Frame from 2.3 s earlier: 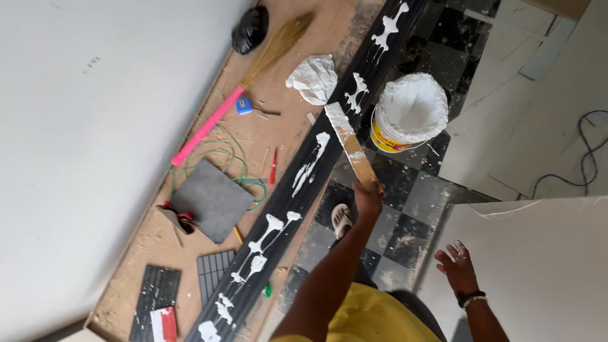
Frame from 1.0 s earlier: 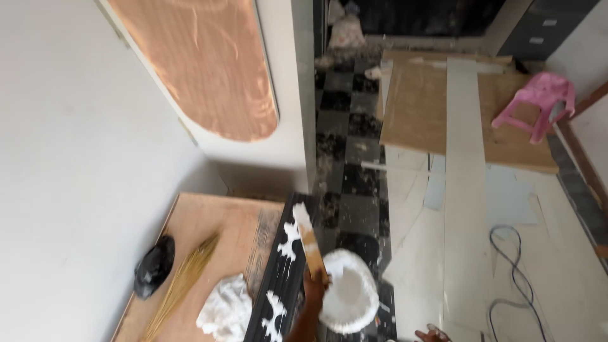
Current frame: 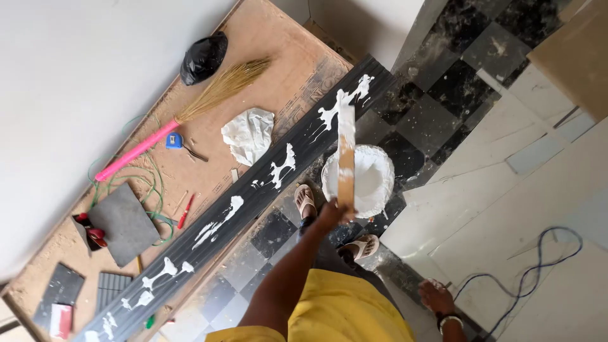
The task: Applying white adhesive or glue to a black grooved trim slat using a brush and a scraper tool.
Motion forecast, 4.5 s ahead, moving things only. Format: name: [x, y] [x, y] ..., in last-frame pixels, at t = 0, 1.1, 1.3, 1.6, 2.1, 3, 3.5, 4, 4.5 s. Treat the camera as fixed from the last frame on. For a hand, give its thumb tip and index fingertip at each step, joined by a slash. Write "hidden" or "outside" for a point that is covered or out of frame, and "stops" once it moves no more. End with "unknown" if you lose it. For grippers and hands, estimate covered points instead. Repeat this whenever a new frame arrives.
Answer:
flat wooden glue stick: [347, 160] [381, 171] [402, 187] stops
red plastic scraper: [62, 320] [62, 320] [62, 320] [62, 320] [62, 320] [62, 320] [33, 271] outside outside
left hand: [348, 200]/[348, 198] [373, 210]/[368, 197] [353, 227]/[351, 224] [328, 212]/[323, 210] [287, 241]/[283, 237] [125, 251]/[128, 255] [130, 229]/[130, 242] [100, 243]/[100, 233] unknown
right hand: [424, 278]/[421, 281] [383, 205]/[397, 203] [398, 237]/[396, 227] [418, 260]/[410, 252] [383, 240]/[385, 237] [280, 269]/[290, 275] outside outside/[212, 340] [196, 321]/[208, 303]

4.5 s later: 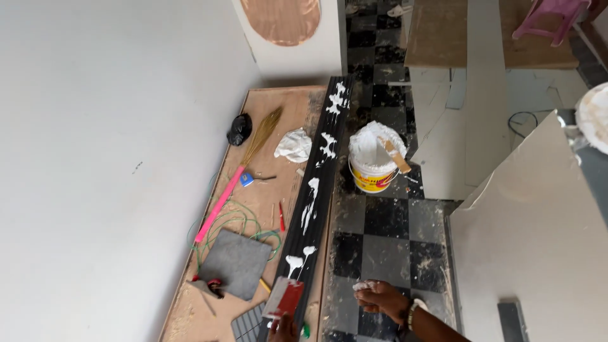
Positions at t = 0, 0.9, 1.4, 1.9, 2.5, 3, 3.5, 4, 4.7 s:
red plastic scraper: [265, 286] [405, 73] [379, 39] [345, 18] [318, 42] [314, 62] [339, 66] [325, 51] [323, 42]
right hand: [363, 289]/[360, 287] [430, 121]/[432, 111] [402, 76]/[400, 66] [365, 43]/[353, 39] [350, 55]/[341, 53] [342, 75]/[332, 74] [327, 90]/[317, 91] [342, 71]/[341, 77] [335, 59]/[335, 62]

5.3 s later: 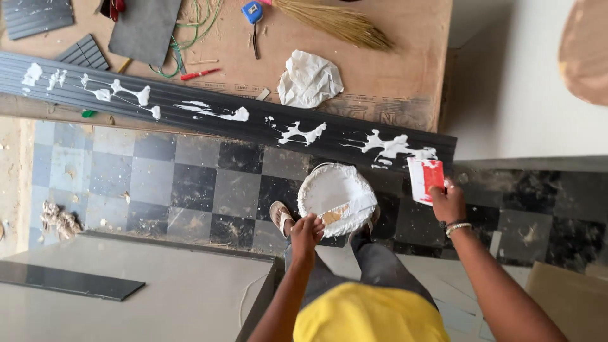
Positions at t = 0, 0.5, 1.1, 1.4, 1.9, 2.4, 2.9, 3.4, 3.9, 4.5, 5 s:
red plastic scraper: [427, 181] [379, 112] [376, 112] [361, 121] [359, 118] [351, 135] [339, 160] [362, 159] [385, 142] [393, 146] [394, 144]
left hand: [313, 214]/[318, 218] [321, 213]/[324, 215] [297, 212]/[301, 212] [304, 216]/[307, 216] [308, 204]/[312, 206] [305, 171]/[310, 172] [282, 150]/[302, 144] [306, 155]/[328, 149] [309, 155]/[328, 151] [312, 152]/[330, 150] [315, 154]/[332, 153]
right hand: [432, 183]/[433, 179] [393, 123]/[389, 119] [388, 118]/[382, 115] [372, 130]/[367, 122] [372, 126]/[366, 119] [365, 141]/[356, 133] [354, 165]/[345, 154] [377, 163]/[365, 152] [396, 149]/[386, 141] [405, 154]/[393, 143] [404, 152]/[396, 142]

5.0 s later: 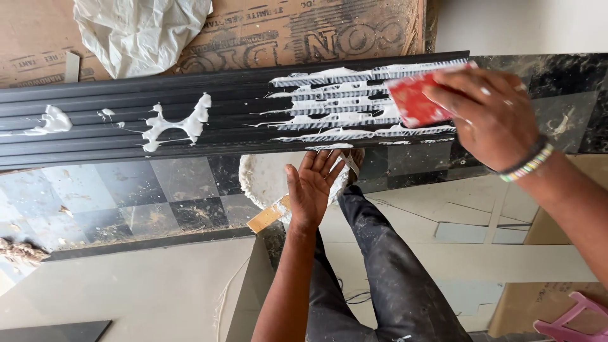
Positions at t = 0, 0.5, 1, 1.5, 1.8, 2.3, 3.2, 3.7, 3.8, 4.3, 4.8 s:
red plastic scraper: [427, 97] [420, 72] [426, 53] [433, 112] [428, 144] [436, 138] [337, 109] [313, 62] [316, 83] [293, 19] [246, 22]
left hand: [286, 167]/[320, 141] [286, 167]/[317, 144] [288, 170]/[317, 149] [285, 170]/[317, 149] [286, 172]/[317, 151] [261, 151]/[285, 124] [241, 153]/[277, 125] [239, 160]/[275, 129] [236, 161]/[271, 132] [223, 163]/[260, 142] [183, 161]/[222, 143]
right hand: [452, 106]/[432, 93] [442, 86]/[423, 72] [445, 74]/[430, 57] [453, 131]/[432, 109] [454, 154]/[430, 133] [457, 148]/[436, 130] [360, 108]/[342, 94] [343, 77]/[320, 60] [345, 95]/[321, 78] [327, 39]/[300, 17] [278, 38]/[251, 16]

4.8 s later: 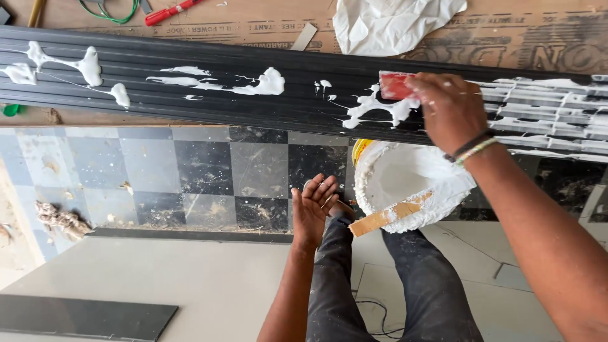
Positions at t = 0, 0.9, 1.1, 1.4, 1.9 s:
red plastic scraper: [401, 86] [441, 209] [466, 177] [437, 218] [468, 190]
left hand: [291, 191]/[322, 177] [305, 188]/[321, 189] [297, 195]/[313, 199] [296, 187]/[310, 194] [280, 180]/[295, 183]
right hand: [427, 103]/[411, 83] [457, 223]/[441, 203] [479, 196]/[468, 176] [448, 234]/[439, 212] [475, 209]/[468, 190]

